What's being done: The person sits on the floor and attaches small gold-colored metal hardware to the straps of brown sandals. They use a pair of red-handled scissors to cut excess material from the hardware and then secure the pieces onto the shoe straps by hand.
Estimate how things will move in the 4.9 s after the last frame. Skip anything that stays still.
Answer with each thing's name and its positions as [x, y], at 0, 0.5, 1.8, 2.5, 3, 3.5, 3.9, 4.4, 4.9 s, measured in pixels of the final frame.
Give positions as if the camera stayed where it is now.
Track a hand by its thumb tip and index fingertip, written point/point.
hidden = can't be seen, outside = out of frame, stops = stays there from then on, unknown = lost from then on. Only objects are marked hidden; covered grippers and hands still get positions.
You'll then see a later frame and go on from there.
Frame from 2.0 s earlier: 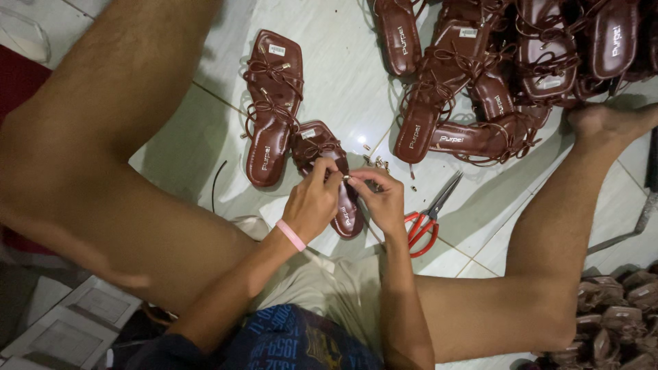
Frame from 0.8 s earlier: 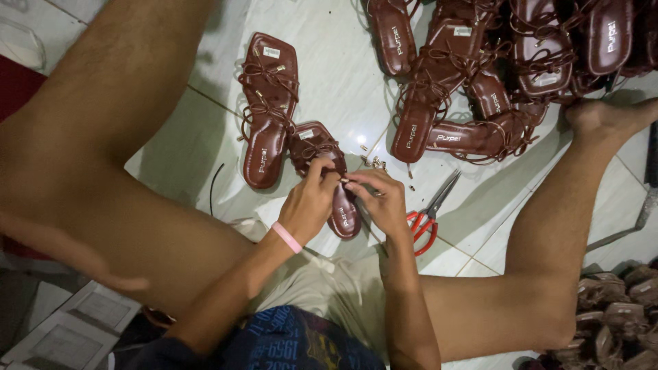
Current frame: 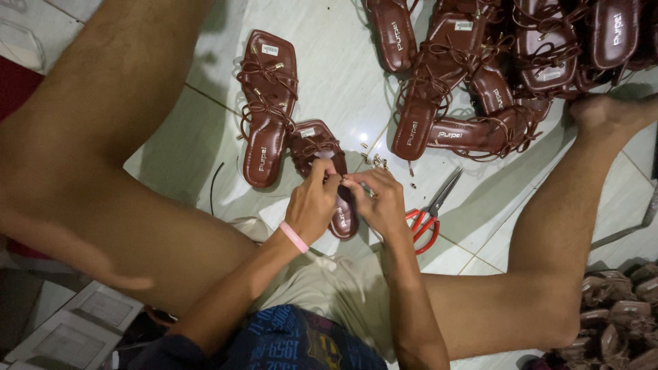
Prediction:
small gold metal lace tip: [342, 178] [345, 187] stops
left hand: [333, 197]/[335, 183] [331, 191]/[335, 182] [333, 189]/[333, 182] [333, 200]/[344, 170] [332, 193]/[336, 179] [334, 194]/[335, 182] [341, 197]/[338, 186] [341, 196]/[336, 187] [331, 197]/[343, 183]

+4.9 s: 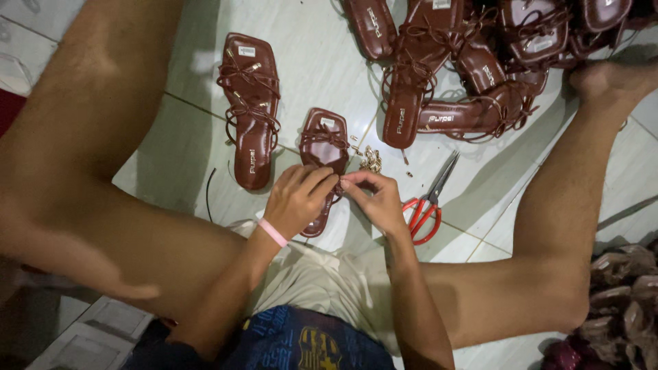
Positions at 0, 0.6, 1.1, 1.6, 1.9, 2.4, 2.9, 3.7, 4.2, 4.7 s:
brown strappy sandal: [321, 172] [320, 176] [318, 172] [320, 174] [319, 176] [322, 176] [321, 181] [312, 182] stops
small gold metal lace tip: hidden hidden hidden hidden hidden hidden hidden [342, 154] [306, 176] [309, 168]
left hand: [323, 191]/[333, 176] [331, 180]/[328, 181] [331, 183]/[330, 175] [331, 188]/[324, 179] [334, 196]/[332, 174] [316, 190]/[317, 178] [321, 197]/[315, 181] [310, 176]/[311, 166] [305, 179]/[306, 175] [304, 169]/[309, 163]
right hand: [343, 186]/[343, 179] [341, 189]/[342, 171] [342, 187]/[340, 186] [342, 188]/[341, 181] [345, 186]/[344, 176] [342, 198]/[353, 168] [363, 175]/[367, 165] [339, 159]/[347, 152] [307, 187]/[312, 172] [318, 181]/[322, 176]

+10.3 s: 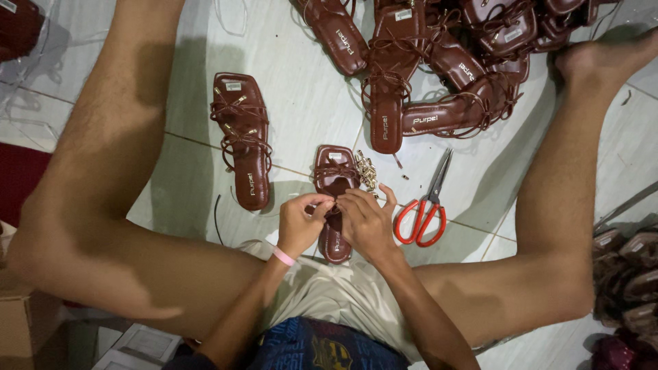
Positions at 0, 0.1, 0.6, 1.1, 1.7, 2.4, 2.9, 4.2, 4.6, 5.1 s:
left hand: [329, 202]/[330, 199] [329, 203]/[329, 199] [327, 204]/[327, 197] [326, 205]/[328, 199] [325, 205]/[330, 199] [326, 200]/[327, 185] [323, 193]/[323, 181] [328, 199]/[323, 191] [328, 202]/[327, 197] [329, 203]/[328, 198]
right hand: [345, 210]/[341, 203] [344, 210]/[340, 203] [340, 211]/[341, 201] [341, 210]/[339, 203] [339, 207]/[338, 203] [399, 165]/[411, 162] [391, 191]/[393, 184] [363, 204]/[364, 202] stops

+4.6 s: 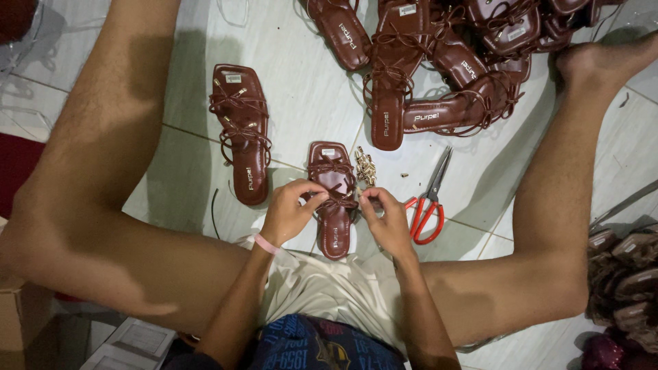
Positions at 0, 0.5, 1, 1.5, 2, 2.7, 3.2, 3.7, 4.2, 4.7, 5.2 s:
small gold metal lace tip: hidden hidden hidden hidden [306, 144] [305, 147] [295, 150] [308, 155] stops
left hand: [325, 196]/[324, 191] [327, 197]/[325, 192] [305, 166]/[302, 158] [299, 160]/[298, 155] [299, 153]/[310, 150] [291, 155]/[291, 144] [290, 155]/[290, 152] [304, 160]/[305, 156] stops
right hand: [361, 199]/[363, 195] [363, 198]/[365, 194] [375, 188]/[380, 178] [350, 150]/[358, 150] [314, 145]/[313, 143] [315, 147]/[310, 151] [308, 171]/[318, 154] [311, 163]/[314, 159] stops

